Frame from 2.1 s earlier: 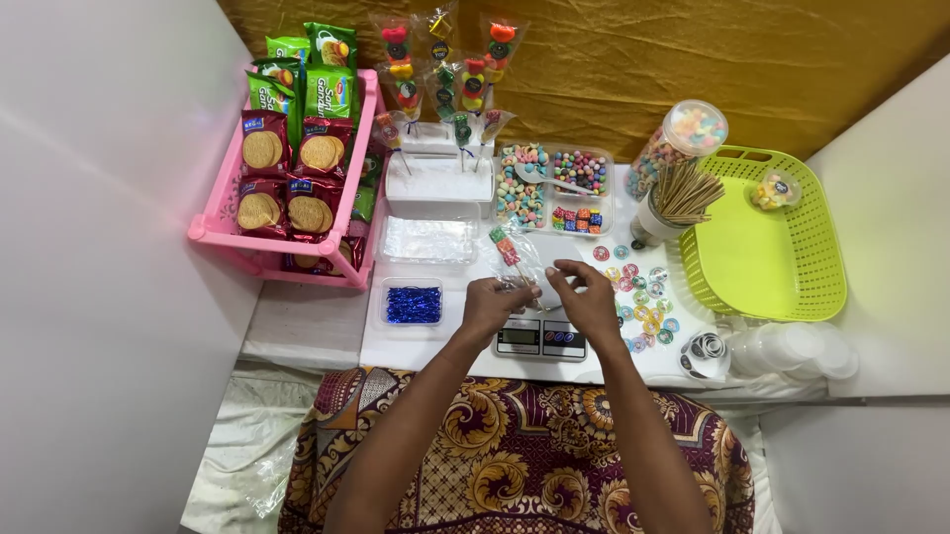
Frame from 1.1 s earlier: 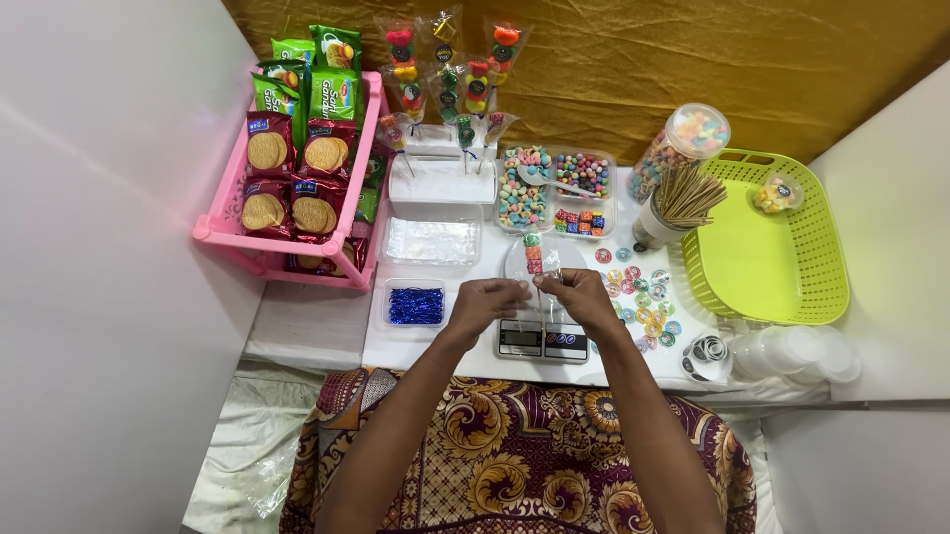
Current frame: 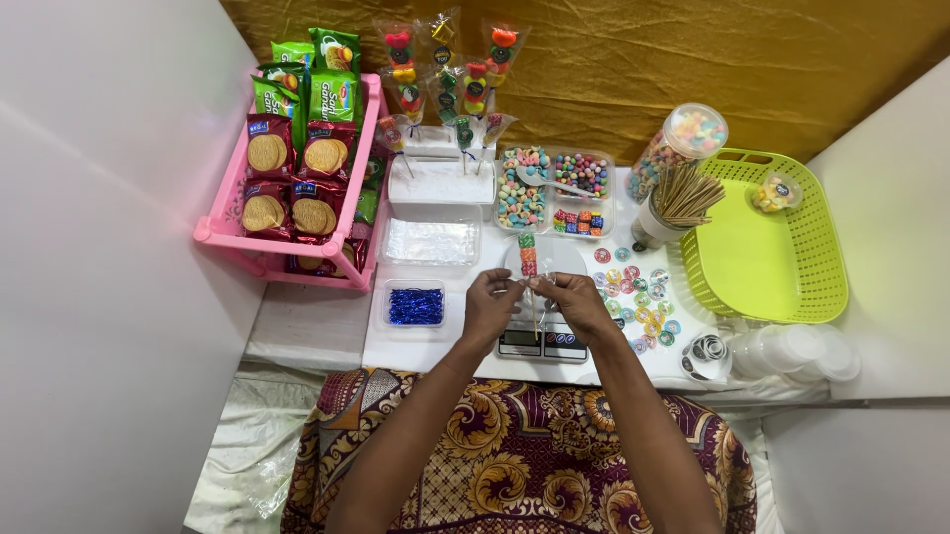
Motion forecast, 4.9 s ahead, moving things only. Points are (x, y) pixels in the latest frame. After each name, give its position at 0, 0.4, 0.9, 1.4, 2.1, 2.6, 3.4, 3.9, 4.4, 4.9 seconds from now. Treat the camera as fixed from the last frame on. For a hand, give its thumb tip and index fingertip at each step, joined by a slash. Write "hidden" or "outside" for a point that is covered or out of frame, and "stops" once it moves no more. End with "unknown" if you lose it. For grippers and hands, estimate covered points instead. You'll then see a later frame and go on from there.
left hand: (522, 282)/(511, 277) (526, 290)/(526, 287) (537, 294)/(534, 290) (535, 294)/(532, 292) (527, 292)/(526, 292) (527, 289)/(526, 290) (531, 289)/(529, 289) (535, 291)/(529, 299) (510, 247)/(502, 237) (512, 240)/(515, 228)

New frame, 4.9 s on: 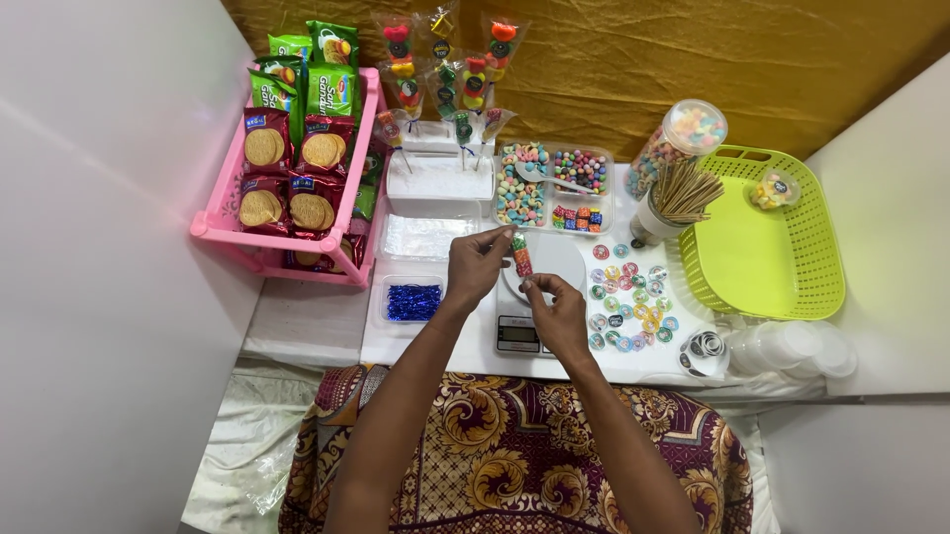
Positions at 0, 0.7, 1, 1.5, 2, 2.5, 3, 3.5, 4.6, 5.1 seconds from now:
left hand: (510, 236)/(513, 224) (503, 233)/(505, 228) (509, 237)/(504, 232) (505, 233)/(500, 234) (517, 240)/(510, 234) (518, 228)/(510, 230) (527, 280)/(531, 271) (530, 285)/(531, 276) (526, 273)/(527, 270) (528, 271)/(525, 271)
right hand: (529, 286)/(524, 285) (524, 286)/(516, 285) (525, 292)/(515, 290) (524, 291)/(514, 287) (525, 290)/(517, 288) (525, 289)/(516, 287) (534, 282)/(520, 292) (534, 290)/(528, 310) (530, 278)/(525, 273) (525, 280)/(517, 275)

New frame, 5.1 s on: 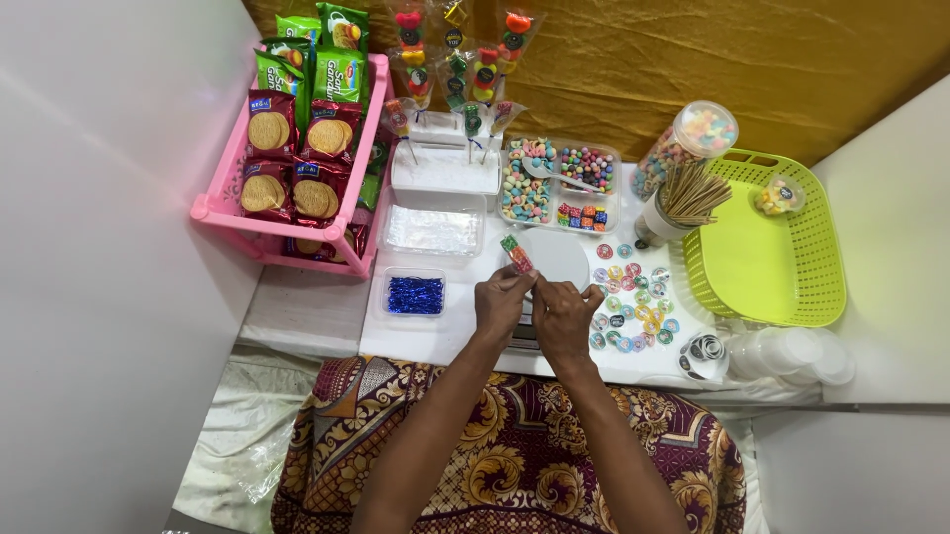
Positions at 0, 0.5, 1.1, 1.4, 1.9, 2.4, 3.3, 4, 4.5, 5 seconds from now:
left hand: (538, 272)/(535, 272) (531, 275)/(524, 273) (534, 268)/(528, 269) (537, 267)/(531, 269) (542, 268)/(536, 270) (547, 273)/(539, 272) (408, 273)/(412, 278) (395, 264)/(398, 271) (397, 268)/(399, 271) (409, 259)/(409, 263)

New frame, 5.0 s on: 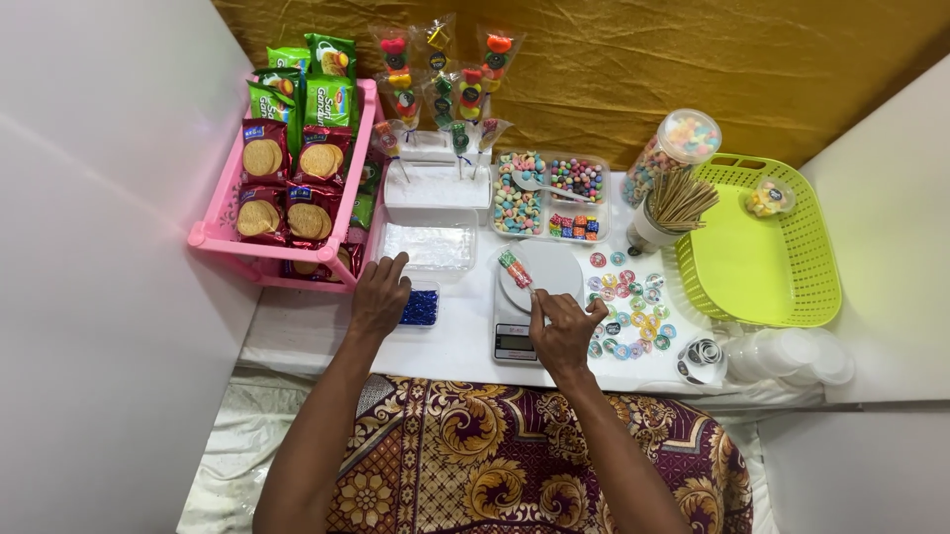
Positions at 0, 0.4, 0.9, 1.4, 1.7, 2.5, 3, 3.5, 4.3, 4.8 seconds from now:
blue twist tie: hidden hidden hidden (450, 264) (478, 262) (531, 277) (538, 280) (542, 277) (537, 278) (546, 277)
left hand: (402, 275)/(402, 279) (401, 271)/(400, 279) (403, 277)/(411, 273) (446, 273)/(448, 270) (472, 273)/(475, 271) (524, 290)/(523, 294) (526, 284)/(530, 284) stops

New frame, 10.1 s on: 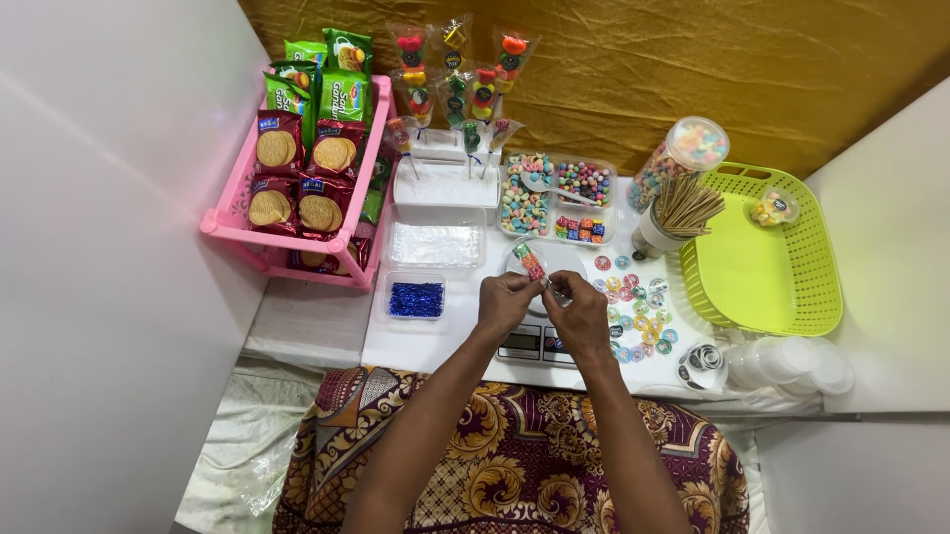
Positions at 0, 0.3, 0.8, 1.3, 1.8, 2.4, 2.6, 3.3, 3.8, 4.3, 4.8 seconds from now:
bead skewer in clear plastic wrapper: (536, 270) (538, 271) (541, 270) (549, 280) (553, 280) (552, 283) (552, 283) (548, 277) stops
blue twist tie: (546, 285) (547, 286) (550, 287) (559, 292) (563, 290) (564, 293) (563, 292) (559, 289) stops
left hand: (547, 284)/(541, 292) (547, 286)/(545, 292) (551, 287)/(544, 301) (554, 300)/(546, 311) (558, 299)/(551, 307) (556, 303)/(552, 313) (557, 302)/(553, 311) (553, 294)/(552, 293) (553, 286)/(548, 285) (556, 287)/(551, 298) (557, 283)/(551, 288)
right hand: (543, 288)/(551, 281) (546, 289)/(558, 265) (555, 294)/(552, 279) (563, 296)/(561, 282) (566, 288)/(586, 269) (567, 290)/(598, 275) (566, 288)/(595, 269) (566, 286)/(595, 276) (560, 290)/(577, 295) (581, 274)/(575, 265) (565, 287)/(558, 278)

